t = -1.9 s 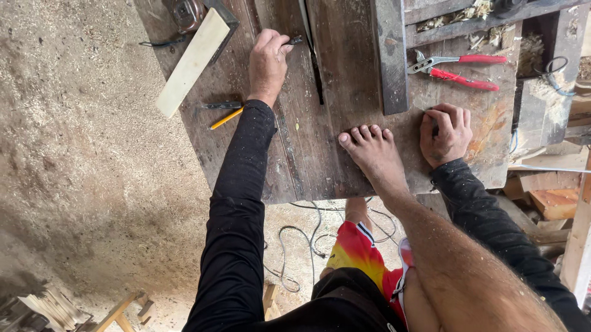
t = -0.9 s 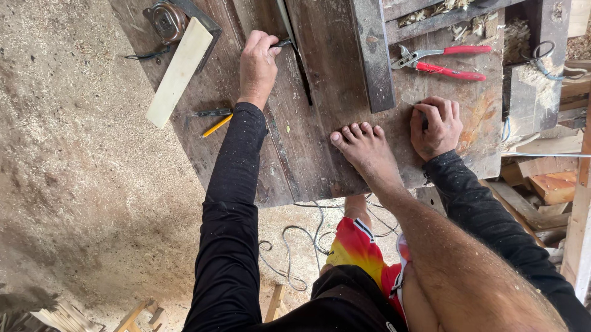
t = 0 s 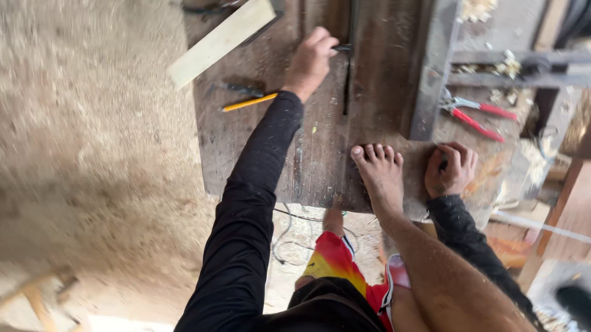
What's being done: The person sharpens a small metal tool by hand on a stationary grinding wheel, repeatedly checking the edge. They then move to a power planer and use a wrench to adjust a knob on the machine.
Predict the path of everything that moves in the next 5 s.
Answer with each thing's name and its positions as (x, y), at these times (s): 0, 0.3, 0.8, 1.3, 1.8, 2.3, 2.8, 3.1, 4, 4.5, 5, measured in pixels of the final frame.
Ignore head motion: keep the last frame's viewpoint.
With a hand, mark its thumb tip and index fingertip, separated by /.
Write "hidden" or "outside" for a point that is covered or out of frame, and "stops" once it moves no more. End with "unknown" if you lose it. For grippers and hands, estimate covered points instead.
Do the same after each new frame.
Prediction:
right hand: (413, 150)/(411, 142) (366, 169)/(356, 151) (366, 168)/(356, 150) (369, 169)/(356, 150) (441, 151)/(443, 146) stops

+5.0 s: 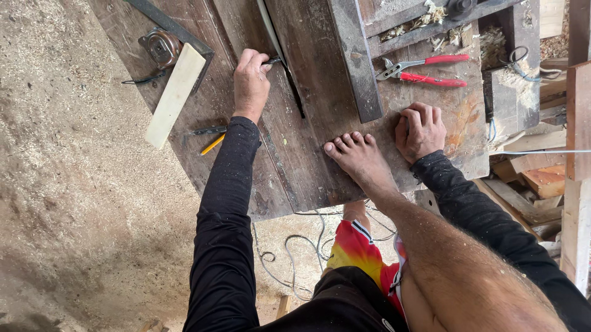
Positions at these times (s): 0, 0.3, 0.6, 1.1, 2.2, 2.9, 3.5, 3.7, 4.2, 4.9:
small dark metal bit: (272, 61) (271, 61) (271, 63) (264, 69) (362, 187) (367, 193) (362, 189) (360, 187) (360, 170) (362, 166)
left hand: (264, 64)/(266, 58) (264, 65)/(266, 58) (265, 66)/(265, 59) (265, 77)/(264, 73) (357, 190)/(365, 175) (359, 190)/(363, 178) (360, 192)/(363, 182) (361, 192)/(363, 180) (357, 179)/(361, 168) (355, 172)/(355, 172)
right hand: (404, 119)/(404, 113) (404, 119)/(403, 113) (403, 120)/(402, 113) (406, 121)/(404, 117) (371, 198)/(362, 181) (378, 199)/(366, 190) (370, 191)/(362, 178) (370, 192)/(363, 179) (365, 182)/(359, 168) (367, 177)/(362, 169)

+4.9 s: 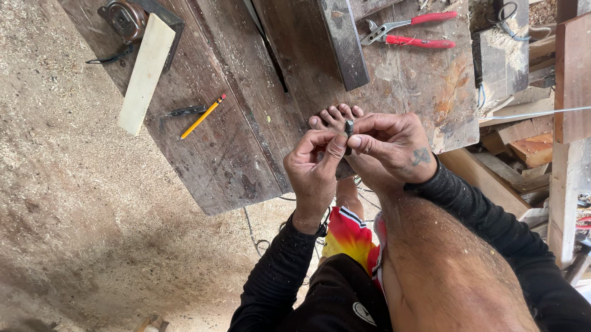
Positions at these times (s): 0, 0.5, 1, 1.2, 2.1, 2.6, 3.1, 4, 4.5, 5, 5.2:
small dark metal bit: (349, 132) (334, 128) (282, 36) (279, 23) (268, 29) stops
left hand: (342, 138)/(342, 138) (319, 138)/(320, 137) (261, 133)/(260, 138) stops
right hand: (355, 143)/(349, 136) (342, 137)/(335, 130) (298, 41)/(293, 35) (298, 33)/(291, 10) (286, 19)/(279, 16) (294, 23)/(279, 15) (289, 26)/(274, 13) (291, 27)/(275, 13) stops

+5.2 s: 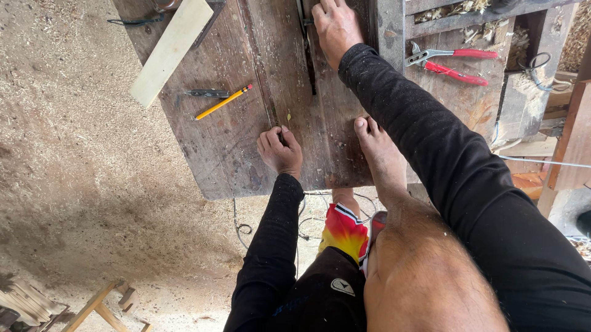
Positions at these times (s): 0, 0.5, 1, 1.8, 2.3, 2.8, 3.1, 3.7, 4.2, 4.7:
small dark metal bit: (308, 22) (308, 22) (308, 22) (307, 22) (307, 21) (312, 25) (356, 107) (417, 160) (419, 167) (420, 166)
right hand: (331, 32)/(321, 11) (331, 30)/(320, 10) (332, 31)/(320, 10) (331, 32)/(319, 7) (330, 31)/(318, 7) (329, 33)/(325, 19) (366, 121)/(354, 110) (424, 174)/(410, 158) (414, 186)/(417, 165) (413, 185)/(418, 161)

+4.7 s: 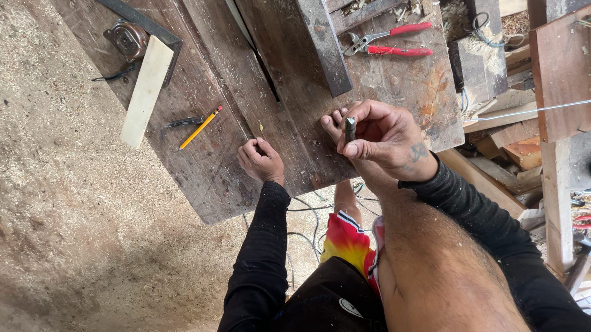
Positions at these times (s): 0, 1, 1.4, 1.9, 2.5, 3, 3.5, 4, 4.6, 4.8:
small dark metal bit: (350, 130) (351, 142) (322, 112) (261, 39) (258, 38) stops
right hand: (349, 149)/(347, 126) (340, 145)/(347, 131) (316, 114)/(318, 107) (278, 36)/(274, 33) (282, 41)/(267, 28) (272, 34)/(266, 30) (269, 31)/(263, 29) (274, 33)/(265, 31) stops

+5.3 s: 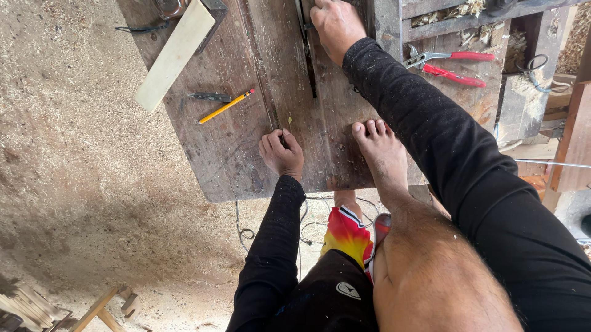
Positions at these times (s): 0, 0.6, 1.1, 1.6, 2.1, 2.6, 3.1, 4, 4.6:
small dark metal bit: (308, 26) (309, 28) (308, 27) (308, 28) (308, 27) (307, 26) (351, 79) (451, 153) (453, 164)
right hand: (329, 27)/(321, 20) (330, 28)/(322, 21) (328, 28)/(322, 21) (328, 30)/(322, 21) (328, 28)/(322, 21) (328, 24)/(322, 19) (360, 93)/(351, 85) (440, 175)/(442, 152) (438, 185)/(450, 164)

